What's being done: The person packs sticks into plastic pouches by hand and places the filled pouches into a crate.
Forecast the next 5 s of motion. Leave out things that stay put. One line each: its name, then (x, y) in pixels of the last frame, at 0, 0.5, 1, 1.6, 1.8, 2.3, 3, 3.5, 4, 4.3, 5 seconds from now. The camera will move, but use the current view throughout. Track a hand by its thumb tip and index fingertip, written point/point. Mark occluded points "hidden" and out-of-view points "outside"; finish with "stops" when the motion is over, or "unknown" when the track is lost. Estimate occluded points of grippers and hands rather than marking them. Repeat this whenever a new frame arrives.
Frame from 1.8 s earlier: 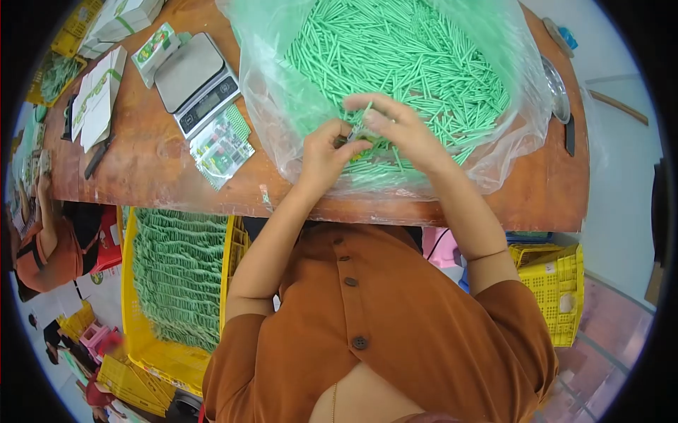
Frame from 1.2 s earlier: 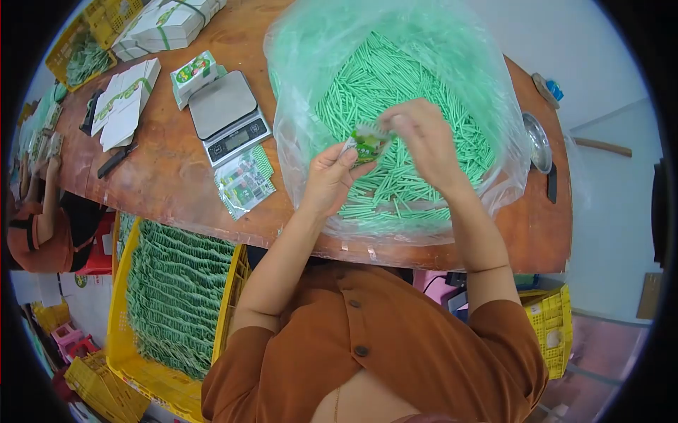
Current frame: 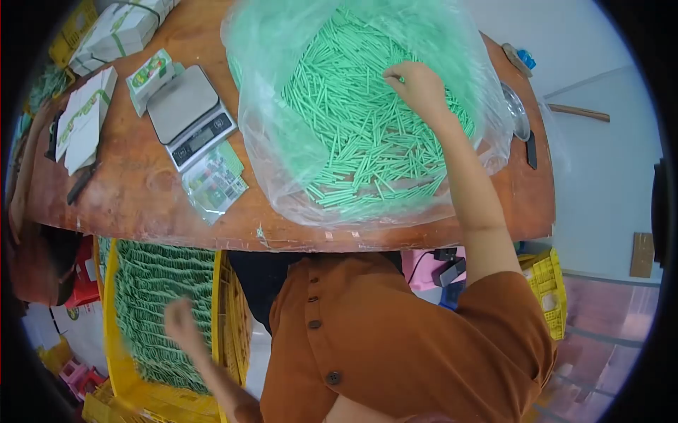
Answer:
green printed plastic pouch: (214, 187) (214, 187) (214, 182) (261, 239) (262, 243) (288, 248) (335, 179) (296, 146) hidden hidden hidden
green printed plastic pouch: hidden hidden hidden (212, 180) (212, 180) (212, 180) (212, 180) (212, 180) (212, 180) (212, 180) (230, 195)
bunch of green sticks: hidden hidden hidden (397, 133) (410, 121) (403, 133) (337, 164) hidden hidden hidden hidden
left hand: (188, 305)/(190, 307) (255, 215)/(254, 212) (228, 207)/(207, 189) (254, 255)/(255, 245) (256, 255)/(258, 246) (280, 248)/(274, 247) (331, 184)/(325, 182) (276, 191)/(269, 153) (189, 380)/(188, 376) (190, 301)/(190, 303) (250, 228)/(222, 201)
right hand: (388, 82)/(385, 78) (353, 38)/(356, 37) (368, 37)/(361, 39) (391, 133)/(395, 124) (400, 121)/(401, 118) (383, 125)/(377, 132) (344, 155)/(325, 153) (308, 147)/(293, 141) (255, 287)/(255, 285) (376, 49)/(380, 46) (398, 89)/(396, 79)

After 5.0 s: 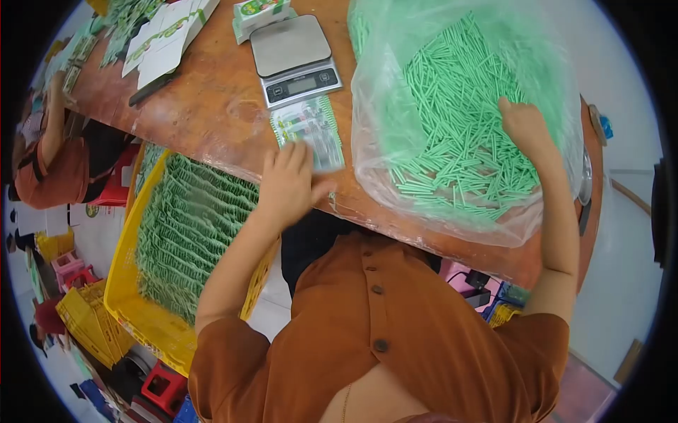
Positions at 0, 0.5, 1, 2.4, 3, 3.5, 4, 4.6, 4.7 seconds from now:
green printed plastic pouch: (317, 148) (334, 207) (446, 162) (451, 128) (453, 120) (473, 105) hidden hidden hidden
single green stick: hidden hidden hidden (504, 134) (486, 107) hidden hidden hidden hidden
left hand: (328, 187)/(310, 151) (323, 211)/(329, 204) (442, 174)/(430, 163) (446, 125)/(452, 119) (454, 115)/(459, 108) (476, 128)/(482, 99) (160, 327)/(153, 319) (171, 303)/(166, 301) (164, 294)/(156, 291)
right hand: (501, 112)/(501, 103) (497, 138)/(497, 134) (507, 119)/(493, 129) (503, 142)/(503, 133) (491, 111)/(486, 102) (506, 105)/(495, 95) (349, 240)/(330, 232) (468, 38)/(470, 37) (452, 32)/(458, 32)

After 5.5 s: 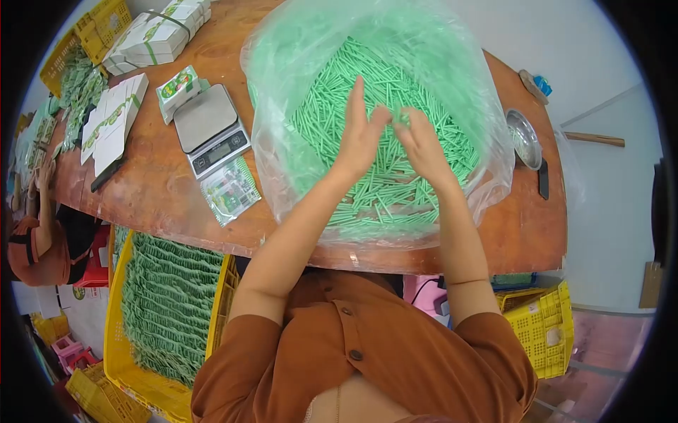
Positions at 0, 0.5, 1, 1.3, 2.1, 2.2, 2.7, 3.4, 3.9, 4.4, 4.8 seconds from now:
green printed plastic pouch: (230, 192) (252, 220) (264, 252) (298, 237) (361, 187) (367, 175) hidden hidden hidden hidden hidden
bunch of green sticks: (400, 117) (407, 145) (412, 169) (416, 165) hidden hidden hidden hidden hidden hidden hidden
bunch of green sticks: hidden hidden hidden hidden hidden hidden hidden hidden hidden (407, 99) (404, 126)
left hand: (386, 106)/(364, 82) (265, 249)/(242, 219) (253, 262)/(257, 250) (287, 240)/(289, 233) (351, 179)/(357, 178) (358, 187)/(363, 170) (150, 370)/(146, 369) (187, 295)/(186, 285) (309, 163)/(306, 146) (357, 79)/(348, 67) (241, 197)/(227, 179)
right hand: (390, 131)/(392, 116) (406, 168)/(407, 161) (406, 172)/(410, 162) (403, 161)/(402, 161) (372, 182)/(373, 168) (375, 177)/(370, 168) (264, 277)/(256, 276) (373, 94)/(380, 89) (380, 120)/(387, 112) (393, 102)/(386, 104) (394, 125)/(391, 126)

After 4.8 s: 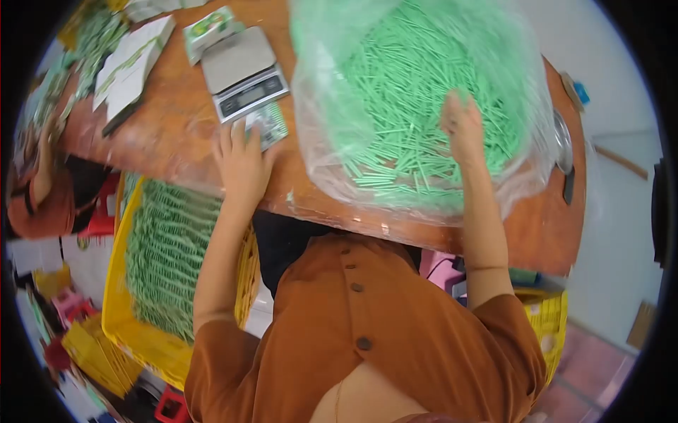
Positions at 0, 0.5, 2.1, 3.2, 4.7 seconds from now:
green printed plastic pouch: (261, 129) (293, 203) (328, 102) hidden hidden
bunch of green sticks: (462, 98) (416, 106) hidden hidden hidden
left hand: (273, 145)/(259, 123) (279, 216)/(283, 207) (310, 136)/(298, 116) (162, 329)/(157, 325) (176, 321)/(178, 328)
right hand: (452, 95)/(447, 95) (407, 112)/(418, 101) (433, 58)/(437, 33) (262, 209)/(255, 203) (275, 210)/(269, 204)

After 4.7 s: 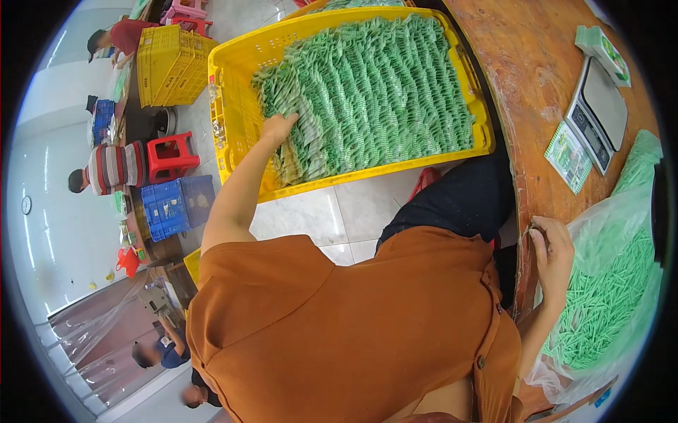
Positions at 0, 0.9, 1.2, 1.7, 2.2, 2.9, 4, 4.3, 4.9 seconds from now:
green printed plastic pouch: (568, 158) (568, 158) (568, 158) (568, 158) (568, 158) (568, 158) (538, 252) (569, 288) (591, 282)
bunch of green sticks: hidden hidden hidden hidden (623, 295) hidden (610, 316) (597, 330) (607, 309)
left hand: (292, 124)/(284, 129) (291, 114)/(289, 99) (294, 91)/(293, 79) (447, 159)/(458, 150) (584, 283)/(589, 289) (598, 333)/(627, 306) (548, 254)/(556, 251) (564, 300)/(571, 282) (584, 292)/(592, 286)
right hand: (538, 231)/(540, 221) (598, 312)/(602, 304) (648, 276)/(649, 272) unknown

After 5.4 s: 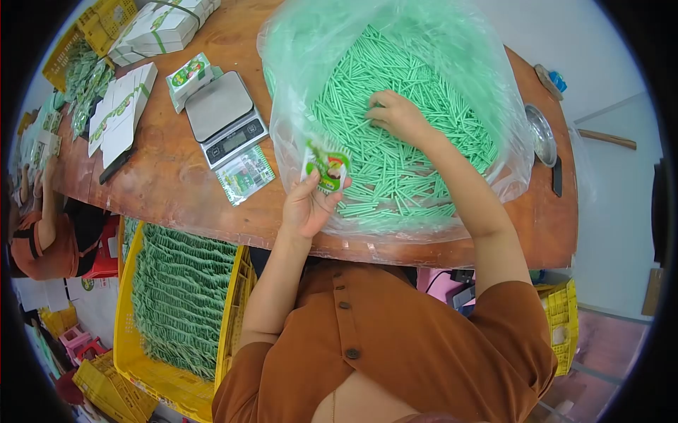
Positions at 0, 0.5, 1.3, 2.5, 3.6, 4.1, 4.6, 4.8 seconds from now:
green printed plastic pouch: (326, 168) (350, 152) (342, 153) (365, 146) (375, 157) (361, 138) (338, 148) (356, 160)
left hand: (315, 170)/(327, 153) (341, 160)/(345, 152) (328, 152)/(340, 140) (358, 150)/(363, 141) (352, 143)/(383, 144) (347, 150)/(351, 134) (324, 154)/(330, 144) (336, 157)/(343, 153)
right hand: (376, 124)/(370, 117) (419, 114)/(418, 116) (391, 126)/(381, 117) (419, 113)/(421, 110) (392, 146)/(389, 135) (409, 160)/(417, 155) (420, 161)/(423, 161) (446, 149)/(453, 152)

